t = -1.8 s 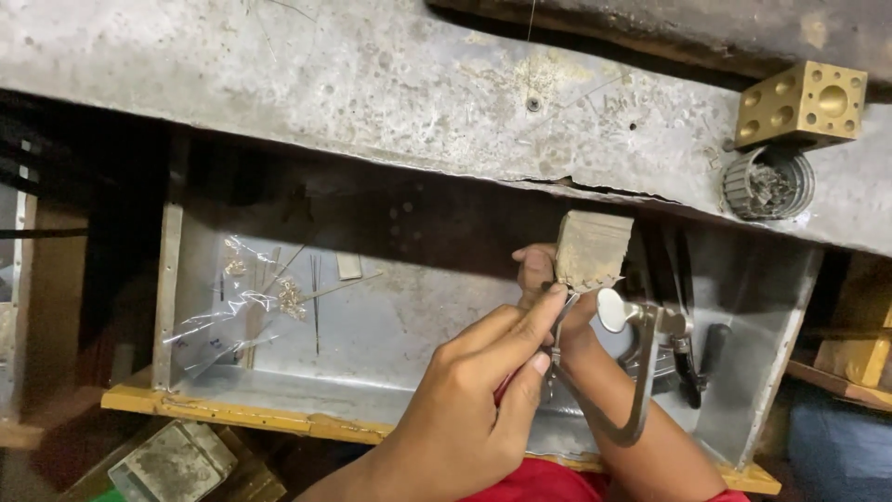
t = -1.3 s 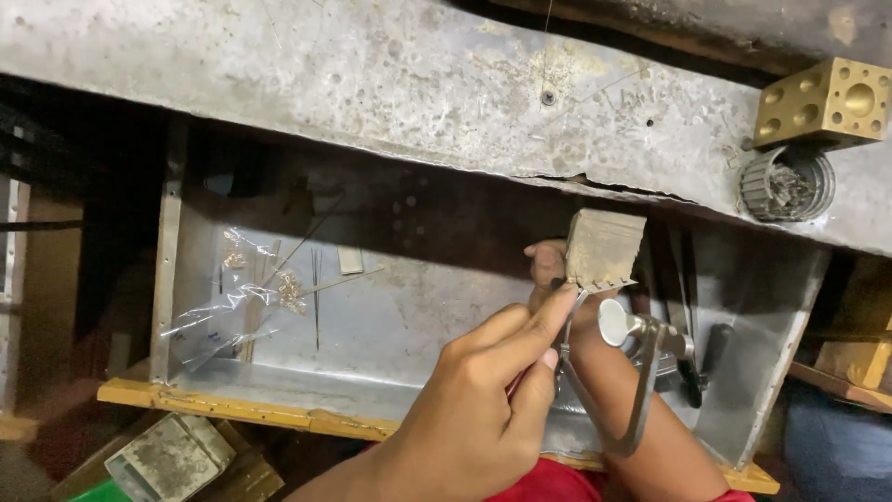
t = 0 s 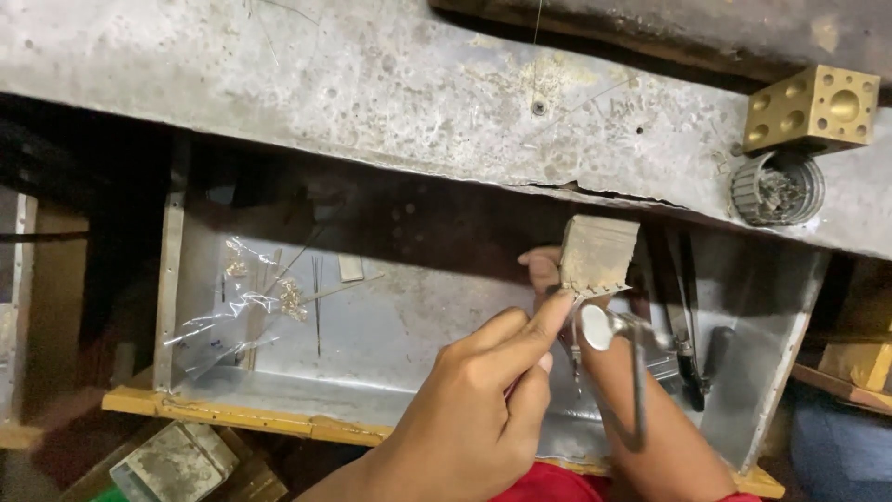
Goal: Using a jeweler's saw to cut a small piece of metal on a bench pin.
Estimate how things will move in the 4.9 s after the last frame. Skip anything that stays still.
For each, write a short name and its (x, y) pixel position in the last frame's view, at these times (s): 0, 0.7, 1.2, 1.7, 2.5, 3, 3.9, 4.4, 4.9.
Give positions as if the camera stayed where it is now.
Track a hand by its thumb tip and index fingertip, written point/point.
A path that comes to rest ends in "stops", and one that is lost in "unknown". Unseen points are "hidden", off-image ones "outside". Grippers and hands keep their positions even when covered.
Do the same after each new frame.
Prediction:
jeweler's saw: (638, 360) (631, 359) (596, 333) (642, 343) (608, 336) (621, 349) (615, 335) stops
small metal piece: (595, 293) (596, 292) (597, 296) (582, 299) (564, 287) (571, 289) (561, 294) stops
left hand: (539, 359)/(571, 293) (538, 360)/(569, 293) (537, 362)/(572, 299) (543, 362)/(570, 295) (536, 364)/(567, 294) (536, 367)/(567, 294) (557, 367)/(570, 300) (538, 365)/(561, 296) (536, 363)/(561, 295)

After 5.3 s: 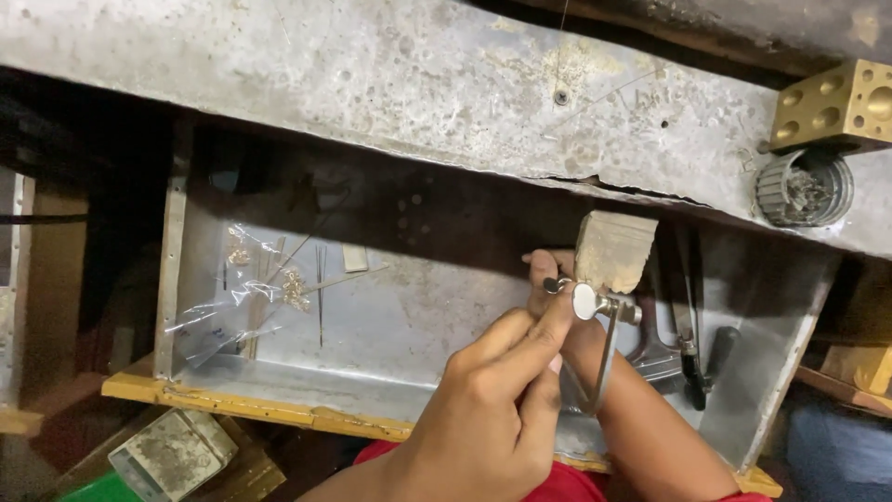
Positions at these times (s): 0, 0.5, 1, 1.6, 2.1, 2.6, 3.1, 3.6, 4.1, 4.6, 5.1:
jeweler's saw: (610, 337) (614, 334) (646, 362) (636, 358) (598, 328) (632, 335) (637, 335) (628, 349) (610, 329) (626, 351) (599, 332)
small metal piece: (570, 284) (565, 285) (594, 298) (595, 299) (584, 287) (584, 294) (582, 293) (579, 284) stops
left hand: (545, 369)/(575, 293) (544, 364)/(574, 290) (542, 370)/(577, 293) (545, 365)/(577, 290) (543, 365)/(580, 295) (554, 376)/(576, 297) (559, 370)/(589, 300) (559, 370)/(584, 292) (561, 375)/(589, 307) (560, 374)/(587, 293) (563, 373)/(593, 301)
right hand: (538, 252)/(524, 264) (529, 250)/(519, 266) (536, 252)/(523, 259) (534, 253)/(521, 261) (525, 254)/(514, 263) (538, 252)/(521, 258) (538, 252)/(523, 262) (539, 245)/(527, 257) (523, 251)/(511, 260) stops

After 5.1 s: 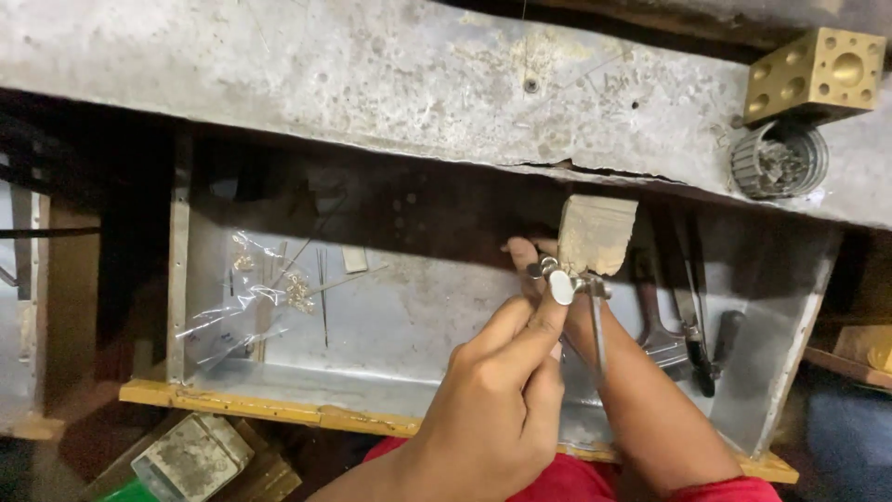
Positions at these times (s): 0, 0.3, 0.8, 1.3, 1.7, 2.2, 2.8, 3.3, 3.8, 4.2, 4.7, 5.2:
jeweler's saw: (596, 319) (602, 322) (635, 345) (593, 316) (608, 329) (594, 321) (588, 329) (580, 321) (580, 314) (573, 303) (606, 328) (574, 301)
small metal piece: (555, 268) (556, 269) (565, 272) (563, 269) (565, 274) (567, 271) (574, 279) (579, 279) (585, 283) (588, 278) (581, 279) (590, 283)
left hand: (547, 355)/(574, 283) (544, 356)/(573, 288) (545, 357)/(569, 279) (541, 353)/(576, 290) (542, 351)/(575, 284) (540, 352)/(579, 296) (543, 350)/(578, 313) (545, 346)/(575, 314) (547, 352)/(584, 294) (544, 351)/(579, 291) (545, 356)/(576, 297) (543, 353)/(581, 292)

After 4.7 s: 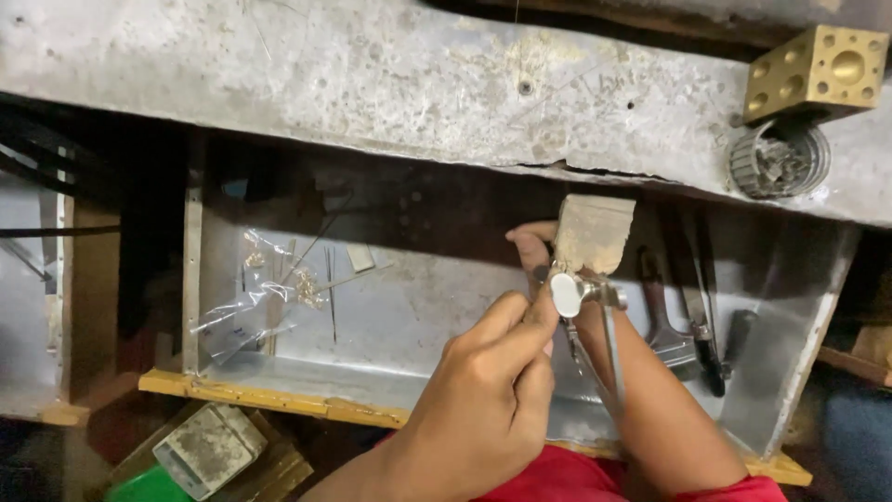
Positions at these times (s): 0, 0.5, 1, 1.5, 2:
jeweler's saw: (609, 329) (577, 302) (603, 312) (580, 293) (609, 309)

